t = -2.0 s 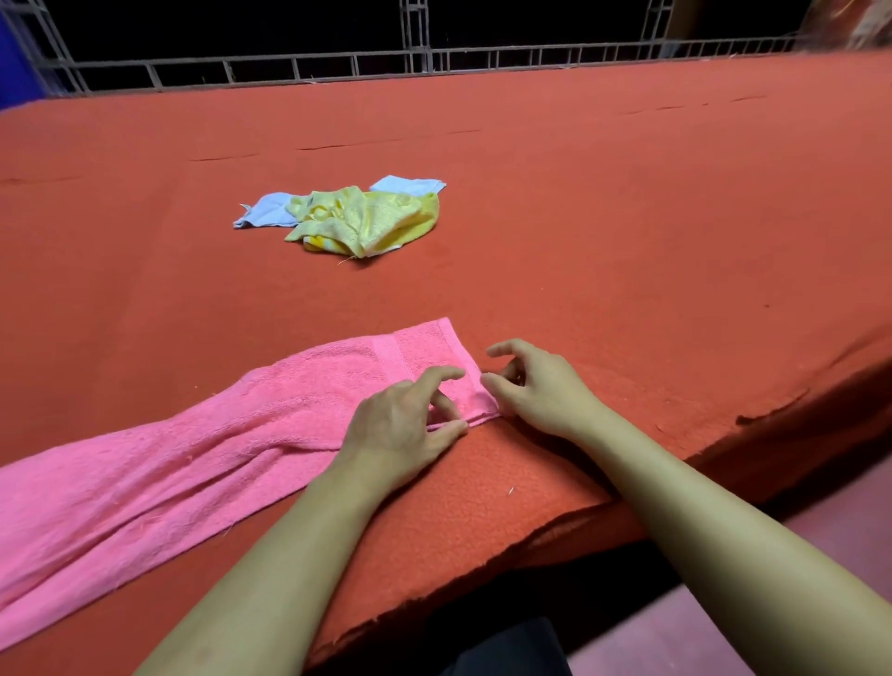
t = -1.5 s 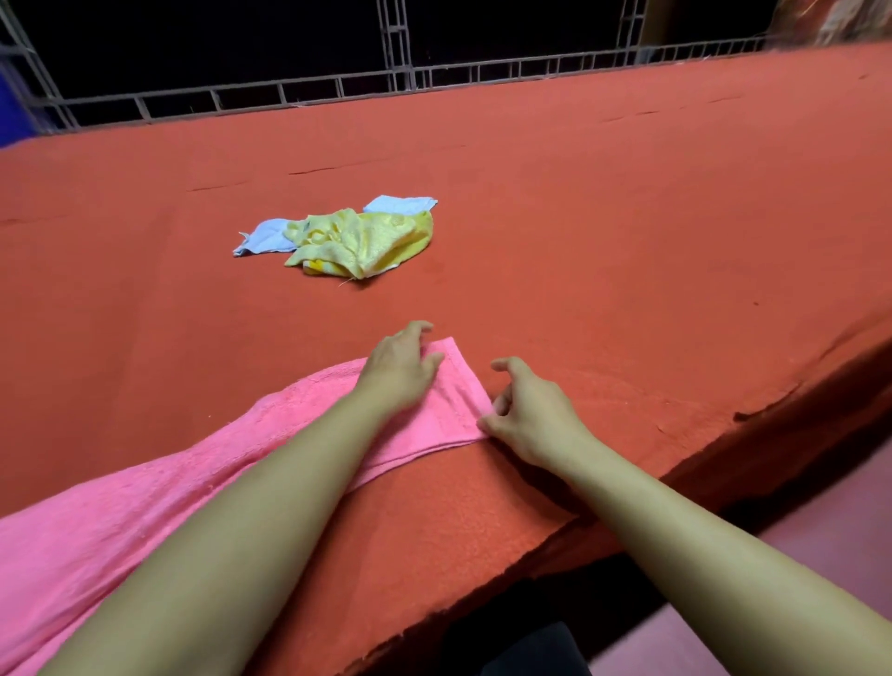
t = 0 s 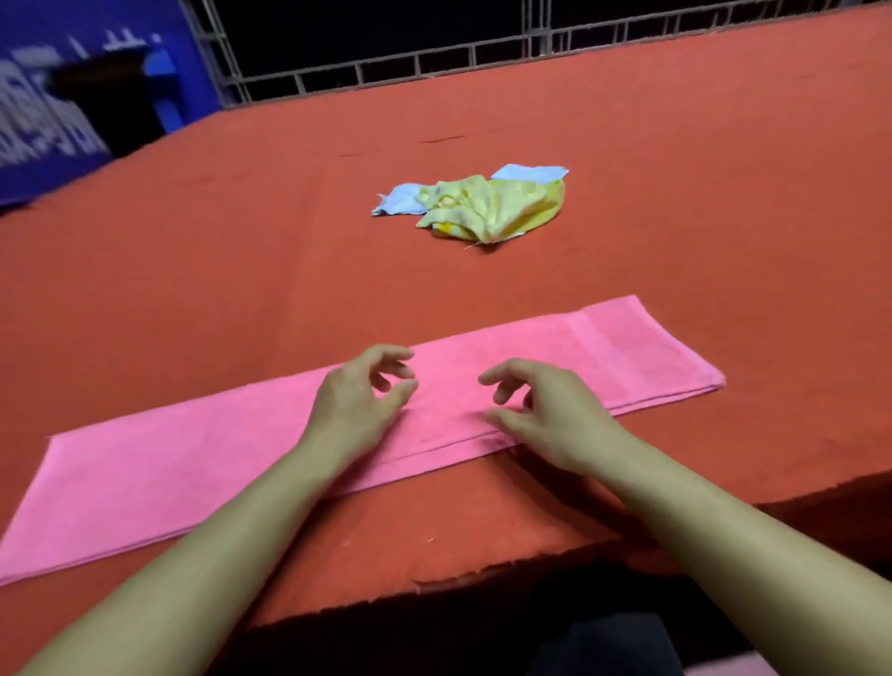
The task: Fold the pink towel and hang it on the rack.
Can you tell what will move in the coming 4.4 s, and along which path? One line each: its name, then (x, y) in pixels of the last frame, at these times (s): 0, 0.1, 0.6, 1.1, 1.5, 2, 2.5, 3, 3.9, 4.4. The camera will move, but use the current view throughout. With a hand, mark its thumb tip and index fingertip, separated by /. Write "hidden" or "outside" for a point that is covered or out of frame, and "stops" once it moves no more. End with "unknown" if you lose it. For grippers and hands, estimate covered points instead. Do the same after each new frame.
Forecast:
pink towel: (425, 397) (425, 397) (365, 423) (366, 424) (368, 424) (373, 423) (380, 423) (377, 423) (365, 406) (364, 399)
left hand: (411, 386)/(415, 359) (363, 429)/(363, 401) (362, 475)/(347, 432) (354, 470)/(347, 440) (362, 493)/(360, 452) (345, 495)/(352, 454) (337, 496)/(346, 461) (337, 500)/(349, 469) (50, 438)/(43, 418) (61, 437)/(46, 406)
right hand: (488, 414)/(480, 380) (447, 425)/(435, 395) (454, 440)/(429, 413) (456, 434)/(430, 401) (471, 408)/(448, 394) (571, 417)/(556, 379) (590, 410)/(574, 367) (586, 431)/(562, 397) (221, 398)/(206, 377) (232, 390)/(220, 370)

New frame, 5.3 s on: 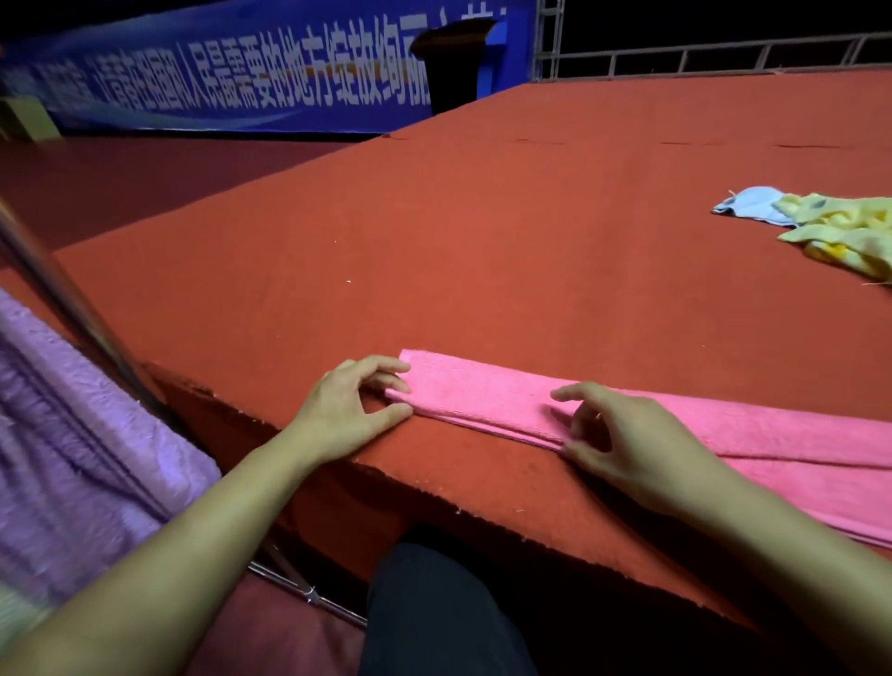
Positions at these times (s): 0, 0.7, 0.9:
pink towel: (753, 453) (782, 468) (838, 468)
left hand: (409, 409)/(409, 373) (395, 383)/(397, 350) (445, 373)/(452, 343)
right hand: (561, 447)/(546, 391) (559, 448)/(541, 381) (628, 441)/(614, 379)

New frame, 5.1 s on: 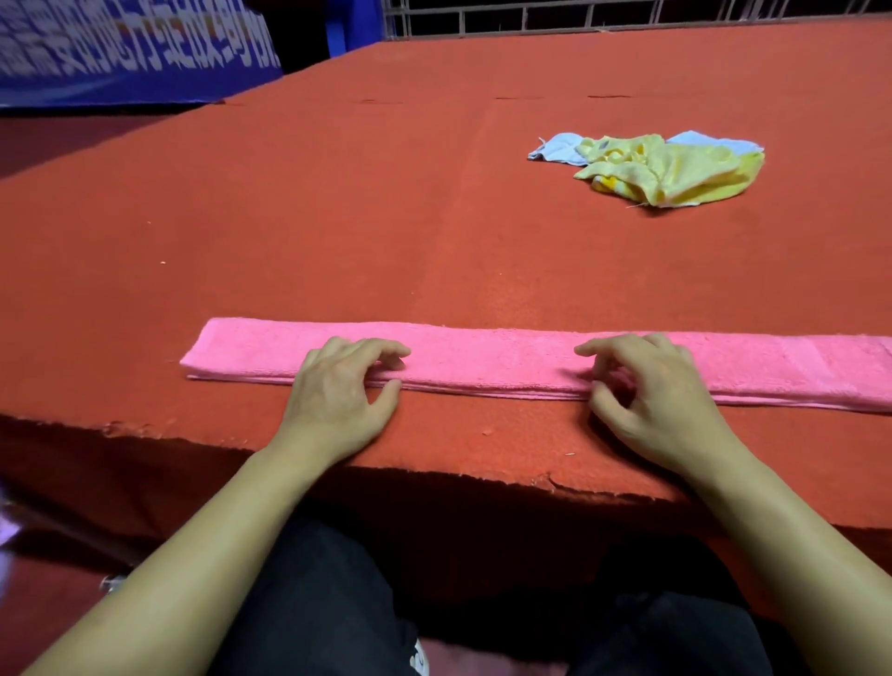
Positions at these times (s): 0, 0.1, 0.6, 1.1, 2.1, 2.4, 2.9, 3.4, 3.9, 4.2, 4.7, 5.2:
pink towel: (537, 362) (538, 364) (531, 361) (521, 362) (577, 363) (589, 359) (571, 356) (565, 354) (615, 341) (504, 340) (358, 352) (429, 332)
left hand: (397, 382)/(407, 353) (393, 383)/(405, 354) (451, 363)/(461, 345) (787, 339)/(824, 318) outside outside (890, 297)/(863, 253) (825, 269)/(813, 223) (581, 257)/(568, 219) (434, 282)/(419, 244) (241, 321)/(221, 286) (241, 317)/(246, 289)
right hand: (600, 388)/(577, 353) (598, 393)/(575, 357) (729, 349)/(712, 317) (876, 364)/outside outside outside outside (841, 232)/(831, 191) (609, 218)/(588, 174) (452, 241)/(426, 202) (272, 283)/(256, 255) (297, 304)/(283, 285)

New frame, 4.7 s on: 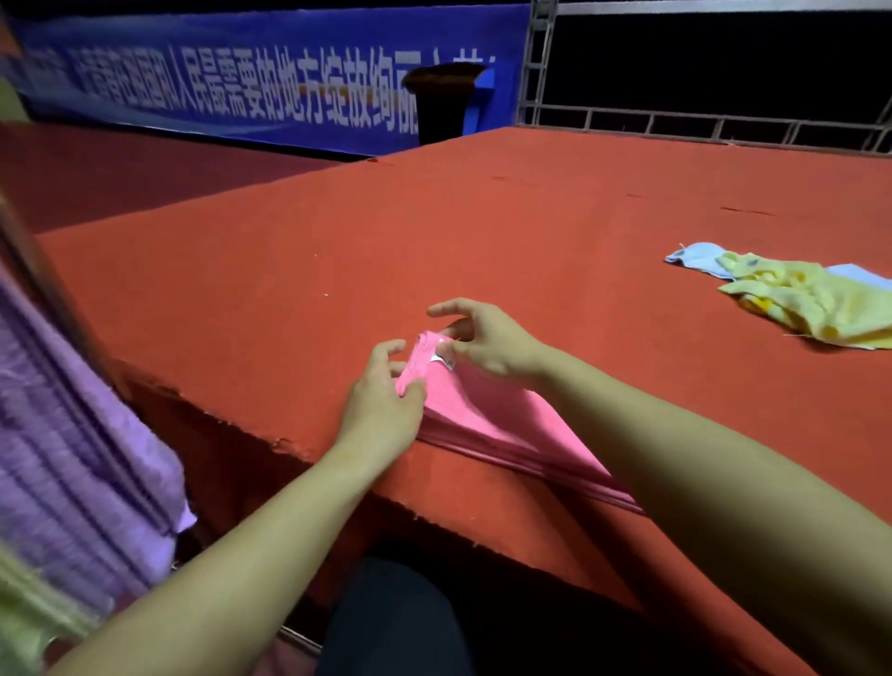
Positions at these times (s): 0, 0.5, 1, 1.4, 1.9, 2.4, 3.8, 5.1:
pink towel: (509, 429) (590, 430) (510, 428) (532, 433) (543, 438) (508, 425) (438, 383) hidden
left hand: (415, 375)/(403, 338) (415, 372)/(422, 346) (456, 405)/(461, 371) (452, 403)/(459, 371) (504, 398)/(504, 364) (728, 450)/(724, 427) (394, 64)/outside unknown
right hand: (445, 345)/(435, 316) (461, 369)/(449, 347) (515, 443)/(526, 394) (613, 479)/(617, 421) (693, 441)/(671, 406) (758, 477)/(748, 432) outside unknown

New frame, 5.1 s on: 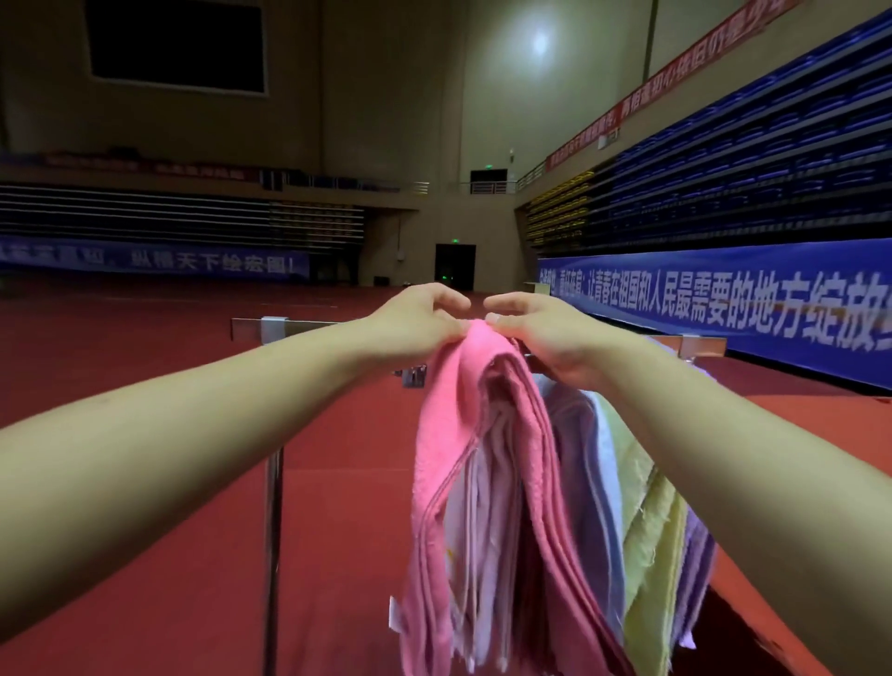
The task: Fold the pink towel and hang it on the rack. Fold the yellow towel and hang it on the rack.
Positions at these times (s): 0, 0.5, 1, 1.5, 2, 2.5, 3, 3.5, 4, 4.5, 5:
pink towel: (467, 446) (494, 466) (488, 493) (505, 478) (505, 478) hidden hidden hidden hidden hidden hidden
left hand: (480, 322)/(473, 307) (477, 331)/(482, 310) (481, 353)/(486, 319) (487, 338)/(502, 313) outside outside unknown
right hand: (485, 321)/(479, 308) (495, 324)/(495, 285) (497, 344)/(489, 289) (530, 349)/(529, 303) outside unknown

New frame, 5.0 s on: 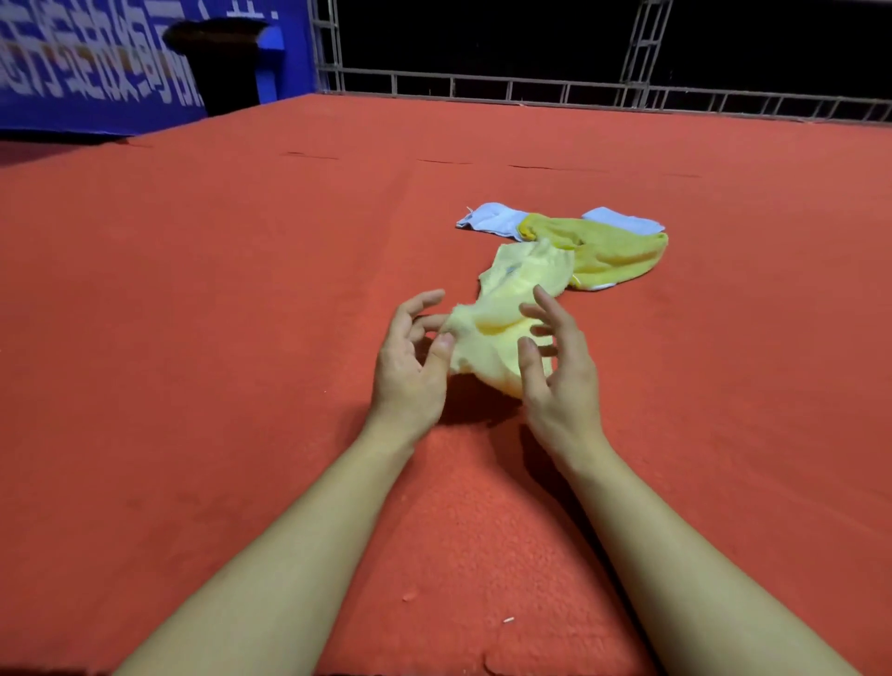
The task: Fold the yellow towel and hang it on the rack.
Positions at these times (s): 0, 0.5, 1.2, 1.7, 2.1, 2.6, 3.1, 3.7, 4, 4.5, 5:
pale yellow towel: (505, 318) (479, 363) (491, 353) (467, 433) (441, 408) (418, 400) (425, 358) (417, 364) (412, 362) (417, 358) (383, 372)
left hand: (450, 334)/(444, 295) (452, 312)/(458, 248) (438, 199)/(428, 87) (311, 365)/(315, 326) (308, 303)/(304, 270) (304, 300)/(295, 276) (295, 459)/(272, 410) (139, 428)/(109, 391) (121, 474)/(117, 437) (409, 434)/(404, 386) (486, 402)/(491, 359)
right hand: (524, 343)/(538, 289) (499, 294)/(493, 215) (781, 191)/(881, 82) (606, 323)/(624, 272) (501, 288)/(506, 258) (456, 298)/(466, 261) (405, 429)/(396, 386) (462, 409)/(449, 364) (451, 419)/(432, 372) (470, 432)/(471, 372) (583, 403)/(572, 321)

